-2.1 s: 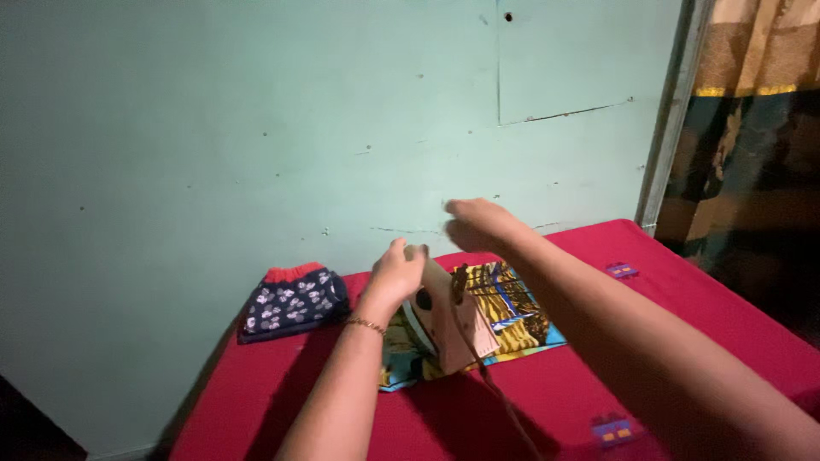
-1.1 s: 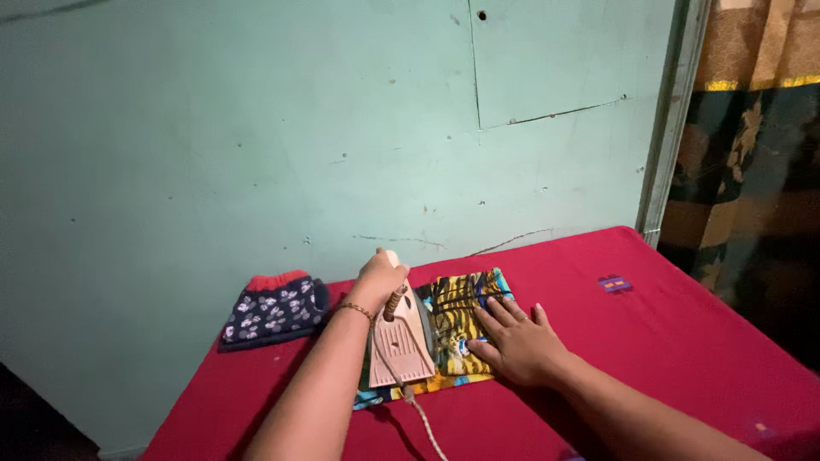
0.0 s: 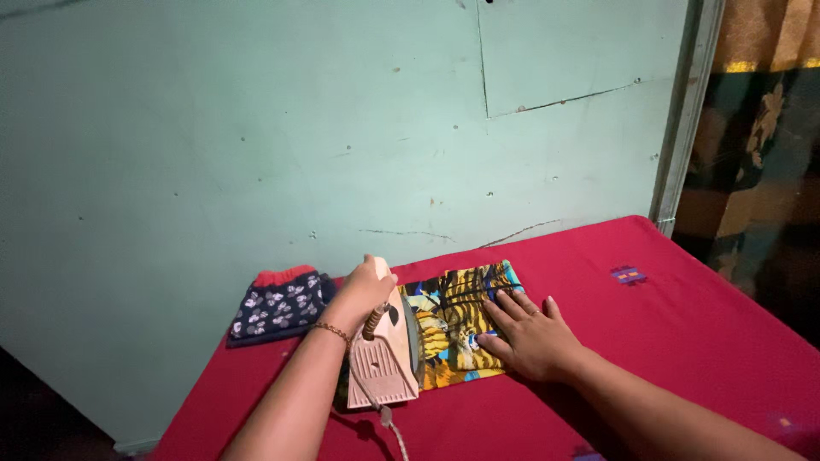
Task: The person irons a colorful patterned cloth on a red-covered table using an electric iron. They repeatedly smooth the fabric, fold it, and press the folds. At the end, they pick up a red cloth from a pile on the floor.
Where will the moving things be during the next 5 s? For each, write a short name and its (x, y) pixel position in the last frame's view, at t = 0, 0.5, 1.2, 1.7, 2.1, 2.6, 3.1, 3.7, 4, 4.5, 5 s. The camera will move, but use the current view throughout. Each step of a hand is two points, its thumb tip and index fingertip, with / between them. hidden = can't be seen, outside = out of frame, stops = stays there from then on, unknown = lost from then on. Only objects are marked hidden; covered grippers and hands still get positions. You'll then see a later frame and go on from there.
peach electric iron: (382, 343) (383, 326) (388, 326) (427, 290) (563, 235) (624, 176) (622, 187) (628, 192) (623, 200) stops
yellow and blue patterned shorts: (433, 333) (433, 333) (433, 333) (433, 333) (433, 333) (433, 333) (433, 333) (433, 333) (433, 333) (434, 342) (462, 336)
left hand: (393, 277)/(363, 254) (387, 266)/(372, 256) (397, 262)/(381, 255) (422, 230)/(396, 208) (576, 204)/(578, 176) (664, 201)/(656, 185) (660, 226)/(649, 219) (656, 245)/(656, 234) (584, 253)/(592, 250) (515, 275)/(523, 277) (522, 267)/(530, 266)
right hand: (483, 339)/(492, 299) (483, 340)/(493, 300) (482, 341)/(492, 301) (556, 248)/(557, 244) (668, 228)/(652, 229) (644, 242)/(656, 223) (645, 247)/(658, 232) (638, 246)/(658, 236) (647, 253)/(668, 243) (533, 342)/(550, 334) (575, 313)/(571, 303)

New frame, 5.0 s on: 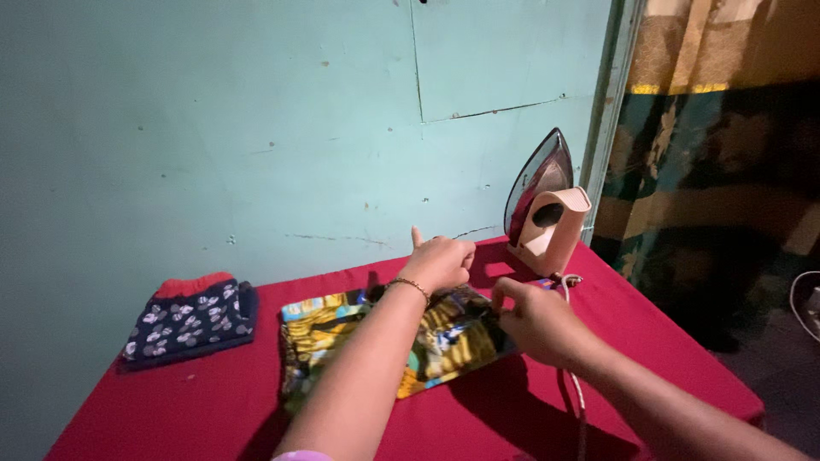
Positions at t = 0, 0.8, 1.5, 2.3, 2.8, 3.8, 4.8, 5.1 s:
yellow and blue patterned shorts: (391, 348) (406, 337) (355, 336) (356, 351) (374, 349) (370, 355) (367, 347) (372, 347)
left hand: (454, 271)/(462, 270) (472, 258)/(470, 247) (338, 263)/(348, 259) (387, 313)/(390, 293) (327, 283)/(309, 290) (322, 311)/(304, 304) (314, 327)/(315, 332) (374, 289)/(375, 275)
right hand: (502, 318)/(499, 307) (523, 344)/(512, 329) (375, 373)/(359, 344) (350, 440)/(356, 374) (391, 274)/(393, 273) (374, 316)/(375, 299) (423, 359)/(421, 353) (410, 368)/(428, 355)

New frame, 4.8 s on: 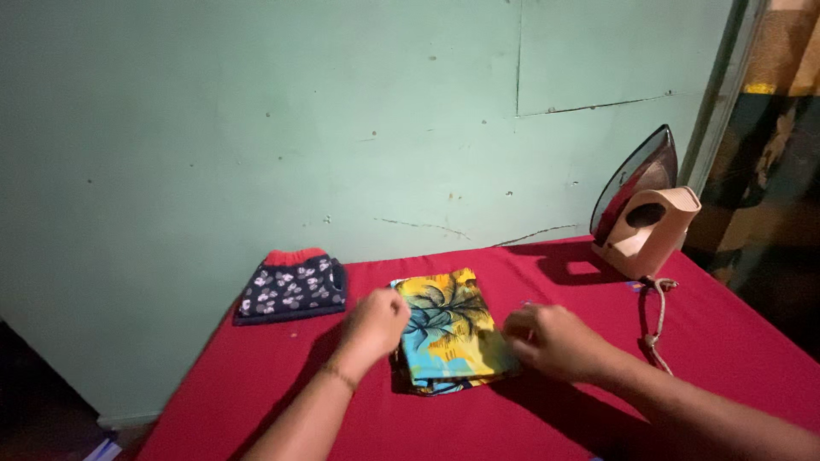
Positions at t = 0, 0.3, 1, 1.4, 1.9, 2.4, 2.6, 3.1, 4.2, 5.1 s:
peach electric iron: (644, 209) (644, 209) (644, 209) (644, 209) (644, 209) (642, 200) (608, 195) (504, 307) (500, 297) (498, 333)
yellow and blue patterned shorts: (450, 332) (450, 334) (460, 332) (463, 331) (480, 335) stops
left hand: (406, 306)/(405, 311) (457, 278)/(457, 266) (468, 279)/(474, 263) (467, 276)/(474, 271) (462, 313)/(460, 286) (454, 337)/(437, 309) (455, 338)/(435, 309) (452, 357)/(393, 327) (504, 446)/(479, 378) (414, 319)/(417, 318)
right hand: (511, 347)/(507, 342) (495, 355)/(512, 346) (533, 379)/(518, 352) (531, 371)/(515, 359) (639, 262)/(659, 245) (648, 211)/(670, 190) (620, 185)/(632, 159) (465, 317)/(469, 269) (466, 309)/(468, 256) (473, 351)/(455, 282)

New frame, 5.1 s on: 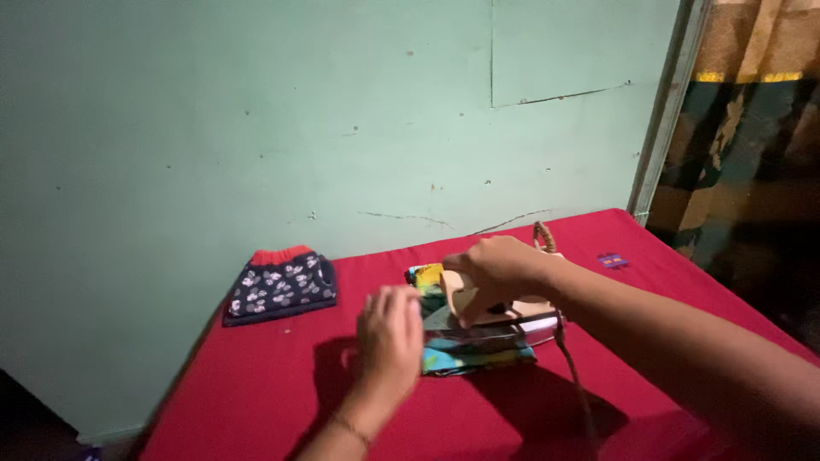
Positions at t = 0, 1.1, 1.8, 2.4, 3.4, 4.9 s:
peach electric iron: (493, 311) (481, 315) (462, 260) (470, 270) (475, 327) (454, 257)
left hand: (414, 303)/(415, 302) (387, 293)/(388, 284) (424, 332)/(409, 319) (414, 326)/(405, 311) (395, 324)/(390, 298) (420, 339)/(401, 318)
right hand: (471, 330)/(448, 267) (449, 332)/(445, 282) (434, 270)/(437, 235) (442, 285)/(443, 243) (451, 351)/(444, 300) (429, 264)/(432, 236)

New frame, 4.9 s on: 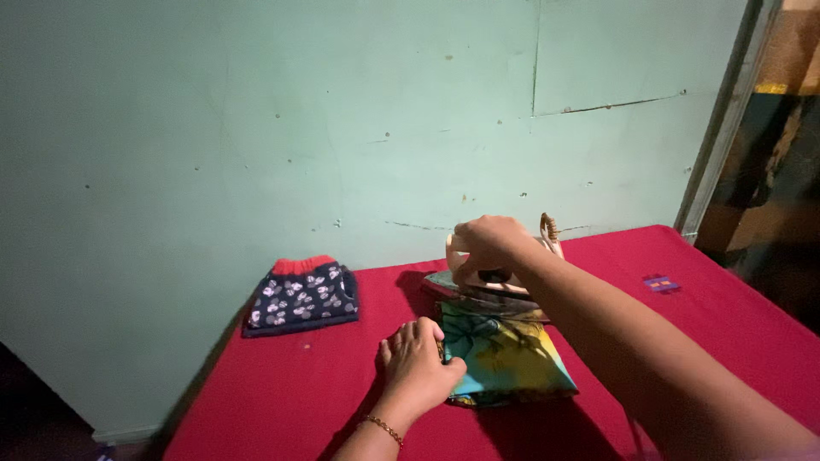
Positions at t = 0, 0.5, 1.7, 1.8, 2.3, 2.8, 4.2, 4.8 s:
peach electric iron: (495, 277) (523, 310) (513, 293) (509, 285) (550, 266) (591, 230) (628, 242) (654, 237)
yellow and blue patterned shorts: (502, 346) (502, 346) (502, 346) (502, 346) (502, 346) (509, 334) (514, 369) (548, 364)
left hand: (454, 362)/(433, 338) (436, 328)/(422, 320) (460, 360)/(437, 332) (460, 360)/(438, 334) (463, 359)/(443, 324) (507, 395)/(533, 382) (462, 304)/(473, 279) (514, 288)/(536, 260)
right hand: (464, 281)/(468, 250) (481, 321)/(486, 272) (479, 299)/(483, 257) (475, 290)/(481, 253) (513, 255)/(529, 223) (595, 194)/(627, 197) (686, 220)/(681, 231) (642, 257)/(662, 219)

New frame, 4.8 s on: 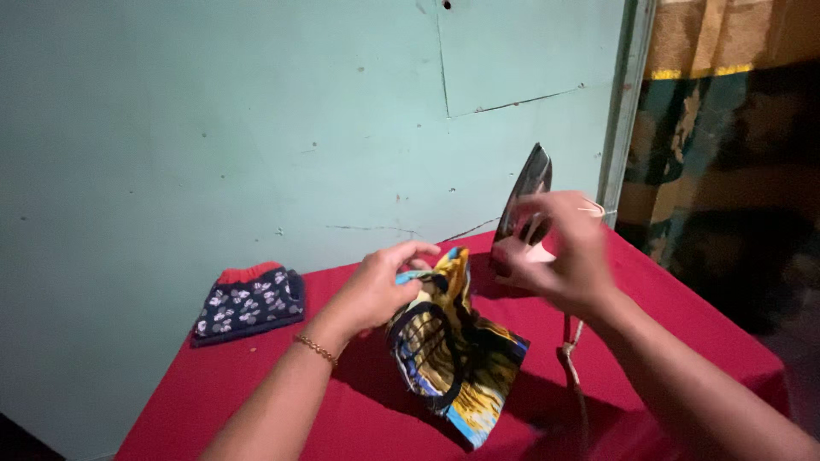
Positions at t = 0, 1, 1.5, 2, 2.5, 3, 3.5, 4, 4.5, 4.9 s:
peach electric iron: (538, 224) (538, 224) (538, 224) (538, 224) (533, 226) (487, 258) (411, 351) (436, 344) (404, 308) (419, 317)
yellow and blue patterned shorts: (455, 348) (404, 288) (440, 332) (437, 340) stops
left hand: (414, 284)/(433, 256) (352, 317)/(341, 300) (377, 360)/(371, 330) (412, 345)/(379, 314) (390, 375)/(355, 337) (366, 391)/(329, 348) (351, 392)/(321, 354) (369, 407)/(356, 375) (426, 448)/(382, 392) (424, 441)/(380, 393)
right hand: (508, 245)/(520, 209) (458, 274)/(450, 262) (500, 322)/(489, 290) (462, 311)/(474, 279) (558, 232)/(564, 209) (457, 239)/(469, 209) (376, 376)/(378, 320) (404, 368)/(405, 306) (374, 320)/(378, 280) (388, 329)/(394, 288)

